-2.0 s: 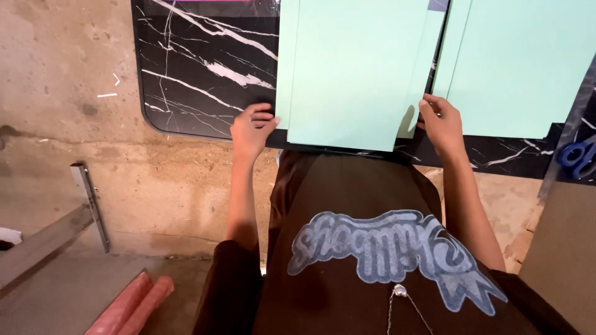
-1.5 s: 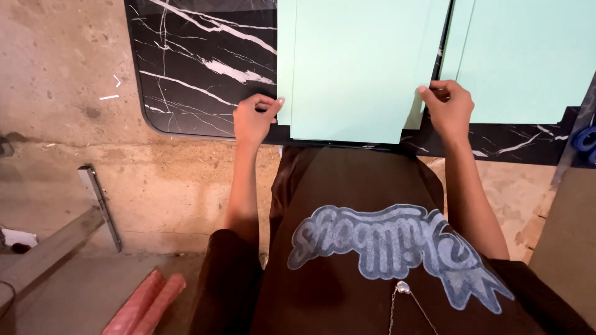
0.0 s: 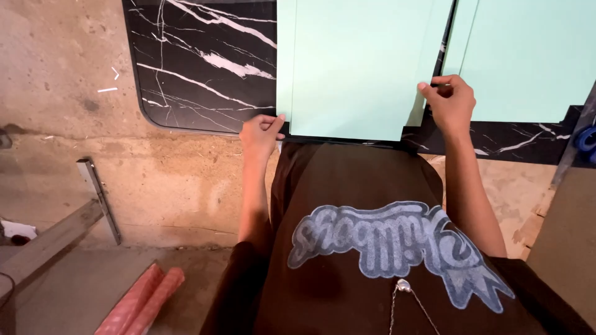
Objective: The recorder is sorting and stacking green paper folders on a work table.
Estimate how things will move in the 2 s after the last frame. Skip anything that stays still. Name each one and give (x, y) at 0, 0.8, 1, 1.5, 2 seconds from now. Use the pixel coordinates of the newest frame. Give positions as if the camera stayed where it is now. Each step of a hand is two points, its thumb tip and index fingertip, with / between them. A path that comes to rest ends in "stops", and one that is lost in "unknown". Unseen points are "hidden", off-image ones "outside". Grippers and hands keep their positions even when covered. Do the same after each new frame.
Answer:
left hand: (283, 116)/(277, 123) (283, 117)/(277, 123) (283, 118)/(278, 122) (278, 114)/(268, 108) (281, 106)/(274, 108)

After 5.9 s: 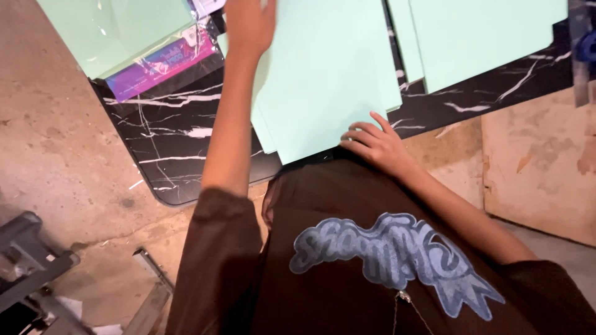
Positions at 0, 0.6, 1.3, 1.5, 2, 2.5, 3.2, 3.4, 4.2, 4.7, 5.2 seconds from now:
bunch of green paper sheets: (480, 23) (480, 23) (458, 1) outside outside (287, 63) (249, 117) stops
right hand: (355, 148)/(344, 142) (395, 105)/(398, 102) (499, 30)/(528, 13) (521, 18)/outside (541, 14)/outside (411, 48)/(403, 25) (318, 90)/(310, 81) (317, 88)/(308, 78) (318, 89)/(316, 63) stops

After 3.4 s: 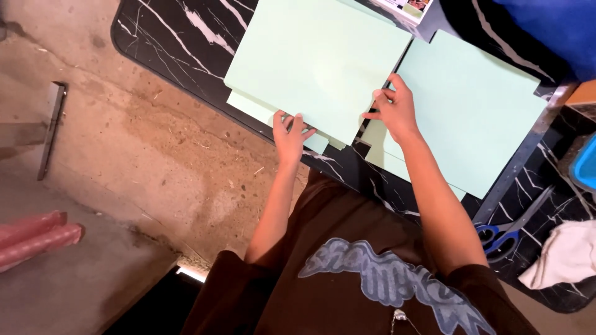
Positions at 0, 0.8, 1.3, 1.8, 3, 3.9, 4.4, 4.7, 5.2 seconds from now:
bunch of green paper sheets: (317, 61) (320, 62) (325, 60) (330, 59) (326, 65) (356, 63) stops
bunch of green paper sheets: (461, 116) (461, 116) (461, 116) (461, 116) (461, 116) (474, 118) (531, 133) (544, 115) (435, 50)
left hand: (299, 115)/(288, 109) (295, 115)/(284, 111) (295, 116)/(285, 111) (299, 117)/(279, 109) (268, 31)/(251, 26) (443, 93)/(423, 64) (487, 100)/(490, 81) (466, 102)/(463, 85) (356, 96)/(348, 88)
right hand: (377, 92)/(376, 79) (377, 93)/(390, 75) (377, 94)/(390, 77) (378, 93)/(391, 79) (392, 116)/(398, 138) (502, 149)/(529, 152) (559, 160)/(588, 158) (541, 162)/(548, 158) (530, 101)/(529, 98)

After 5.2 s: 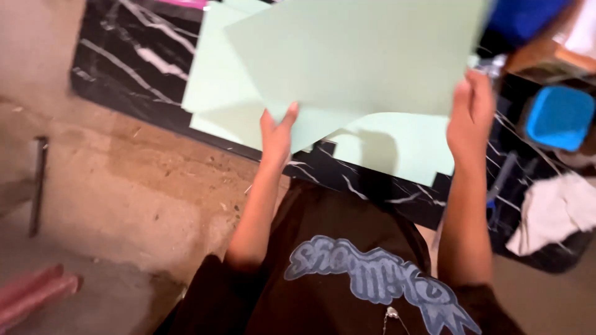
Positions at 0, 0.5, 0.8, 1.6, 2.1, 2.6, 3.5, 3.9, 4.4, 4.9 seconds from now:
bunch of green paper sheets: (228, 79) (228, 79) (228, 79) (228, 79) (228, 79) (228, 79) (228, 79) (228, 79) (247, 88) (260, 92)
bunch of green paper sheets: (359, 51) (256, 76) (260, 80) (266, 81) (270, 78) (271, 77) (418, 157) (400, 152) stops
left hand: (297, 104)/(291, 97) (248, 140)/(251, 138) (250, 144)/(257, 149) (231, 141)/(234, 148) (192, 97)/(189, 94) (192, 96)/(189, 93) (203, 76)/(198, 59) (206, 73)/(201, 59) (212, 67)/(202, 50) (209, 63)/(189, 40)
right hand: (454, 86)/(454, 83) (310, 12)/(306, 7) (311, 22)/(308, 18) (313, 21)/(307, 14) (320, 21)/(314, 16) (339, 44)/(339, 44) (445, 218)/(456, 216) (374, 129)/(384, 116) (337, 98)/(352, 86) (335, 102)/(356, 89)

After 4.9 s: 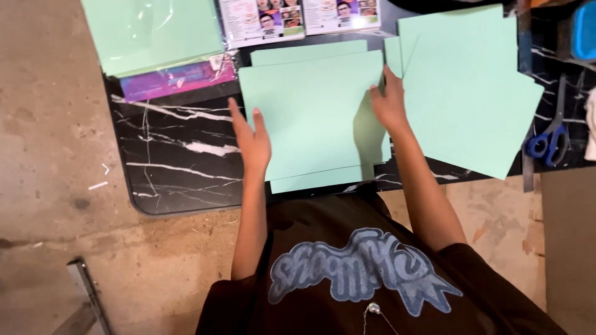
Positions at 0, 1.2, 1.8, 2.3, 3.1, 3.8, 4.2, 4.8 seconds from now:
bunch of green paper sheets: (470, 105) (449, 108) (527, 120) (555, 114) (463, 147) (548, 109) (516, 112) (538, 98)
left hand: (256, 110)/(230, 99) (397, 101)/(387, 89) (431, 100)/(405, 87) (470, 99)/(470, 89) (416, 68)/(422, 46) (460, 105)/(466, 75) (456, 105)/(445, 80) (444, 97)/(442, 87)
right hand: (375, 86)/(391, 64) (487, 155)/(487, 156) (581, 188)/outside (561, 153)/outside (536, 149)/(544, 134) (551, 142)/(560, 136) (524, 142)/(545, 133) outside

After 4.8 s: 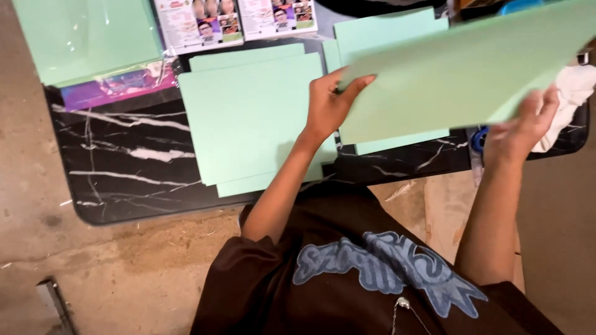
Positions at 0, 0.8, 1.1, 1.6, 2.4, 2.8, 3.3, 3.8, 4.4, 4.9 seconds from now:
bunch of green paper sheets: (456, 79) (296, 117) (301, 119) (315, 128) (291, 113) (285, 113) (284, 110) stops
left hand: (371, 81)/(370, 73) (247, 132)/(234, 117) (252, 139)/(243, 129) (254, 144)/(246, 138) (253, 147)/(244, 138) (242, 146)/(232, 138) (239, 144)/(230, 136) (241, 142)/(229, 134) (224, 173)/(224, 179) (244, 184)/(245, 193)
right hand: (530, 97)/(539, 85) (331, 121)/(335, 105) (339, 119)/(341, 102) (340, 131)/(349, 112) (332, 115)/(338, 91) (327, 119)/(342, 94) (325, 117)/(343, 95) (330, 115)/(339, 98) (348, 121)/(356, 117) (337, 160)/(348, 167)

